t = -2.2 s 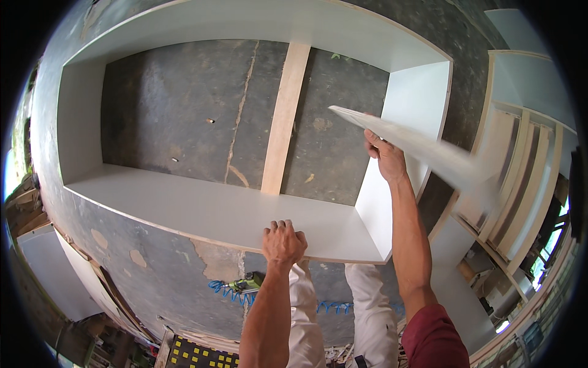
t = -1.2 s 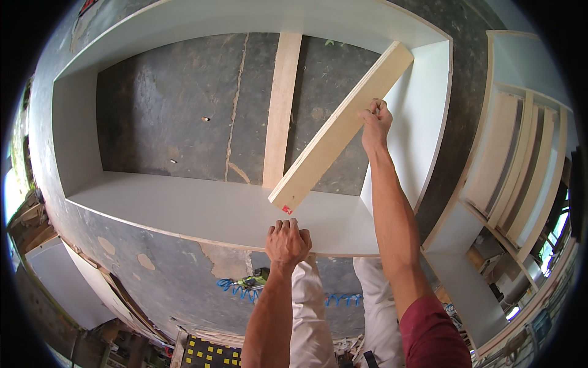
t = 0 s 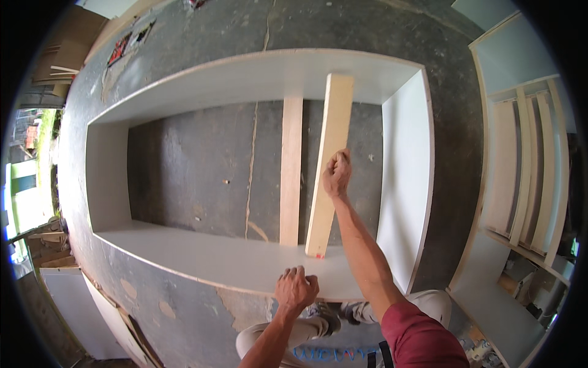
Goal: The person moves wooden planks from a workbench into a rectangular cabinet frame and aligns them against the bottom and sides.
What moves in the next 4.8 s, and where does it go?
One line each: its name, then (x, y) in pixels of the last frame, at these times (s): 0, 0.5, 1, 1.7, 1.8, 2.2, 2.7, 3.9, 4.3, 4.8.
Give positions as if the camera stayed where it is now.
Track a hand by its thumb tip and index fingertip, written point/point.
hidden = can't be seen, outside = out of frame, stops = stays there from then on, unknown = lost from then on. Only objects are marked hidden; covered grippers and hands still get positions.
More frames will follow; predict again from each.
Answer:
thin white-faced wooden plank with red sticker: (331, 164) (321, 168) (318, 172) (316, 172) (314, 172) (316, 171) (320, 170) stops
thick white-faced wooden plank: (291, 168) (291, 168) (291, 168) (291, 168) (291, 168) (291, 168) (294, 174) (299, 176) stops
left hand: (309, 277)/(303, 278) (310, 273)/(300, 270) (313, 275)/(305, 267) (315, 277)/(309, 268) (314, 278)/(308, 269) (317, 273)/(309, 270) (323, 270)/(314, 269) stops
right hand: (333, 161)/(337, 165) (313, 157)/(321, 139) (307, 154)/(317, 141) (309, 150)/(319, 141) (307, 150)/(316, 142) (308, 153)/(318, 140) (288, 197)/(283, 180) (292, 182)/(325, 164) (292, 186)/(323, 162) (295, 186)/(330, 162)

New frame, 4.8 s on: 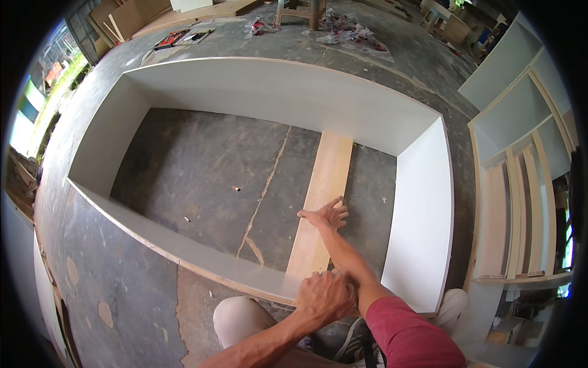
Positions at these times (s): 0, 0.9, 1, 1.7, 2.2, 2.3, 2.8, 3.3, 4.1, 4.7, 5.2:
thin white-faced wooden plank with red sticker: (334, 202) (335, 203) (333, 203) (336, 206) (338, 204) (339, 204) (348, 206) stops
right hand: (303, 216)/(342, 199) (328, 205)/(342, 207) (328, 206)/(341, 208) (332, 207)/(337, 208) (335, 208)/(341, 210) (337, 208)/(344, 207) (340, 199)/(350, 199) (330, 207)/(345, 194) (312, 206)/(330, 194) (295, 216)/(322, 205) (296, 216)/(324, 202)

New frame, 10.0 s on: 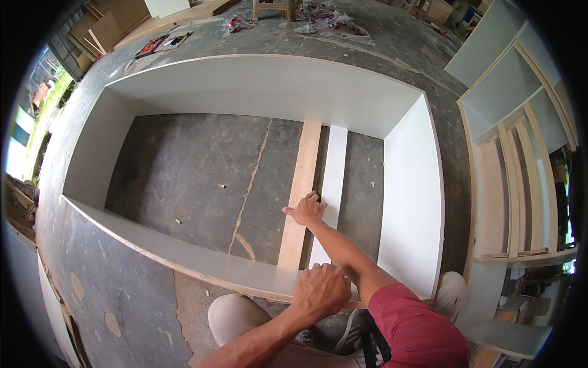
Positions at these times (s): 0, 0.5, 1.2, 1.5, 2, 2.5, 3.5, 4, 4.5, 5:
thick white-faced wooden plank: (301, 192) (299, 193) (301, 193) (300, 191) (306, 188) (304, 117) (291, 177) (288, 183) (289, 184) (282, 188)
left hand: (341, 279)/(332, 279) (340, 279)/(331, 279) (342, 277)/(332, 277) (344, 276)/(333, 275) (351, 283)/(351, 259) (359, 285)/(374, 256) (362, 282)/(369, 255) (362, 283)/(369, 249) (366, 295)/(364, 255) (349, 290)/(353, 256)
right hand: (284, 211)/(313, 193) (284, 212)/(314, 192) (287, 210)/(316, 191) (287, 208)/(317, 190) (302, 184)/(314, 168) (341, 119)/(331, 123) (301, 146)/(305, 154) (294, 162)/(299, 162) (281, 175)/(287, 155) (279, 179)/(287, 158)

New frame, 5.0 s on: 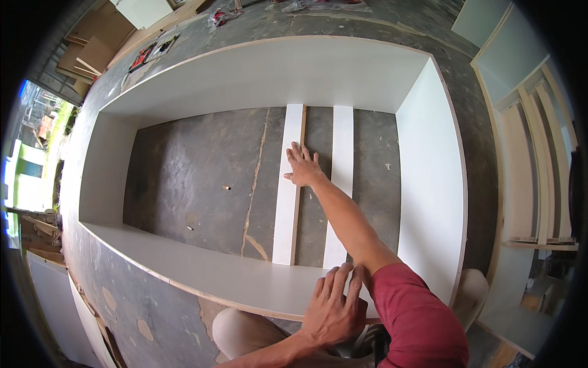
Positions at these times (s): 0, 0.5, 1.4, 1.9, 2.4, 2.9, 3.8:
thin white-faced wooden plank with red sticker: (342, 182) (342, 184) (252, 120) (320, 159) (339, 153) (323, 170) (306, 179)
left hand: (359, 300)/(361, 264) (350, 299)/(353, 279) (358, 297)/(350, 292) (363, 295)/(353, 293) (375, 301)/(366, 297) (383, 303)/(375, 302) (393, 309)/(383, 306)
right hand: (289, 170)/(295, 146) (329, 194)/(358, 176) (338, 190)/(325, 137) (352, 155)/(322, 143) (347, 184)/(335, 183) (334, 184)/(322, 186) (326, 187)/(303, 184)

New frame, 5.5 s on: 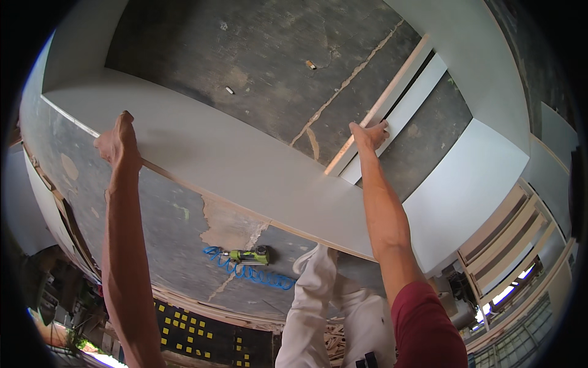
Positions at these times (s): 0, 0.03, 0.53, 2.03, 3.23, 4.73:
thick white-faced wooden plank: (381, 109) (381, 109) (390, 112) (110, 6) (129, 10) outside
left hand: (130, 115)/(110, 137) (130, 116)/(110, 138) (132, 113)/(112, 137) (126, 152)/(121, 144) (52, 68)/(62, 76) (52, 70)/(60, 78)
right hand: (351, 126)/(384, 124) (351, 126)/(383, 125) (368, 133)/(371, 124) (114, 22)/(147, 7) (136, 24)/(158, 2) (142, 25)/(154, 12)

